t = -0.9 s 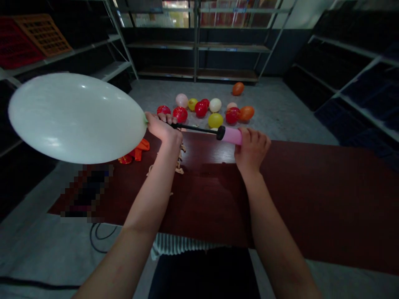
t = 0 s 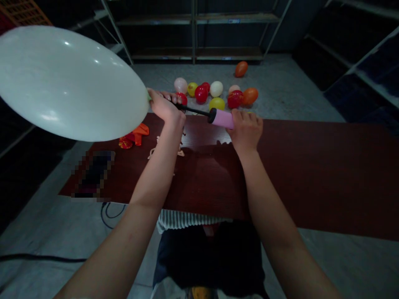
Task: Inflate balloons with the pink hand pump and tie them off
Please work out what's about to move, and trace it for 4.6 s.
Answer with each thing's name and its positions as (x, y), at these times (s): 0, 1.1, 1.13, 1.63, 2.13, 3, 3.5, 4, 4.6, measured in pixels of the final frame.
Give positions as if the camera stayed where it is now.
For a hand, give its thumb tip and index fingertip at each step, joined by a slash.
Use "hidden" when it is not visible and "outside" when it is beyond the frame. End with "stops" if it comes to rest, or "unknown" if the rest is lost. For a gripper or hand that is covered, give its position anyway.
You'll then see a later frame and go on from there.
white balloon: (70, 84) (104, 100) (101, 100) (71, 106) (129, 91) (202, 82) (237, 78) (260, 91) (255, 82)
pink hand pump: (219, 118) (207, 118) (207, 117) (226, 117) (211, 125) (199, 150) (222, 156) stops
left hand: (145, 86)/(159, 98) (168, 89)/(180, 106) (165, 88)/(179, 105) (143, 79)/(161, 100) (183, 90)/(193, 109) unknown
right hand: (230, 122)/(233, 113) (220, 130)/(222, 122) (221, 130)/(222, 121) (235, 129)/(235, 120) (215, 137)/(214, 114) (203, 156)/(204, 150) (215, 129)/(204, 119) (220, 131)/(214, 116) (224, 127)/(221, 120)

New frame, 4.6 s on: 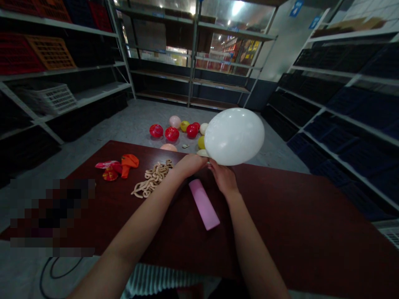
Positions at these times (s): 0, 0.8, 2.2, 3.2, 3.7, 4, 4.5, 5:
white balloon: (234, 136) (209, 135) (235, 141) (204, 116) (213, 119) (206, 123) (204, 130) (222, 116)
short beige string: hidden hidden (212, 150) (198, 138) (204, 144) (203, 144) stops
left hand: (207, 164)/(208, 163) (202, 169)/(199, 171) (216, 147)/(221, 140) (209, 138)/(207, 136) (213, 148)/(218, 142) (213, 140)/(217, 140) (212, 149)/(217, 150) (201, 128)/(201, 131)
right hand: (210, 168)/(208, 161) (205, 168)/(200, 168) (221, 160)/(216, 160) (203, 145)/(198, 146) (208, 144)/(205, 143) (215, 140)/(206, 135) (218, 138)/(209, 139) (198, 149)/(197, 154)

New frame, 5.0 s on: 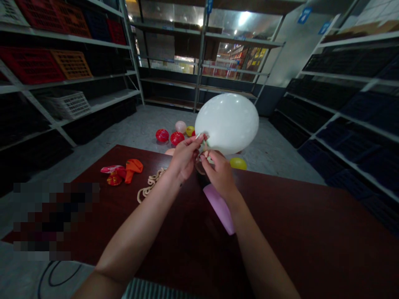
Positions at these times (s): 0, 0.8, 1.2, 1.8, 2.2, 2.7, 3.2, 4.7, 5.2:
white balloon: (228, 123) (222, 122) (201, 130) (227, 119) (223, 131) (227, 134) (224, 134) (224, 127) (219, 125)
short beige string: (205, 151) (227, 157) (230, 164) (229, 157) (214, 156) (216, 165) (215, 156) (216, 145) (209, 144)
left hand: (206, 135)/(206, 138) (218, 146)/(220, 147) (226, 169)/(232, 169) (219, 154)/(217, 156) (217, 144)/(212, 149) (223, 154)/(222, 153) (220, 144)/(216, 145) (220, 149)/(223, 145) (210, 144)/(211, 147)
right hand: (202, 156)/(201, 161) (234, 144)/(234, 154) (232, 147)/(233, 155) (230, 148)/(227, 165) (219, 160)/(217, 160) (215, 158)/(212, 155) (214, 152)/(209, 153) (225, 147)/(219, 151) (218, 151)/(212, 151)

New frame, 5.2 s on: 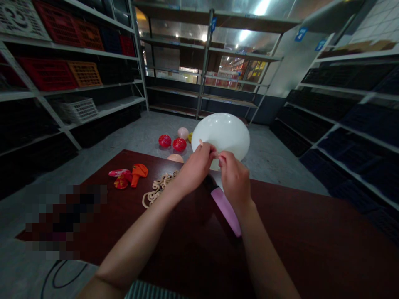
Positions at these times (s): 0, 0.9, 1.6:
white balloon: (221, 135) (231, 133) (223, 129)
left hand: (214, 152)/(214, 155) (217, 158)/(222, 146) (213, 148)/(211, 140)
right hand: (221, 159)/(215, 159) (224, 153)/(222, 154) (218, 156)/(216, 156)

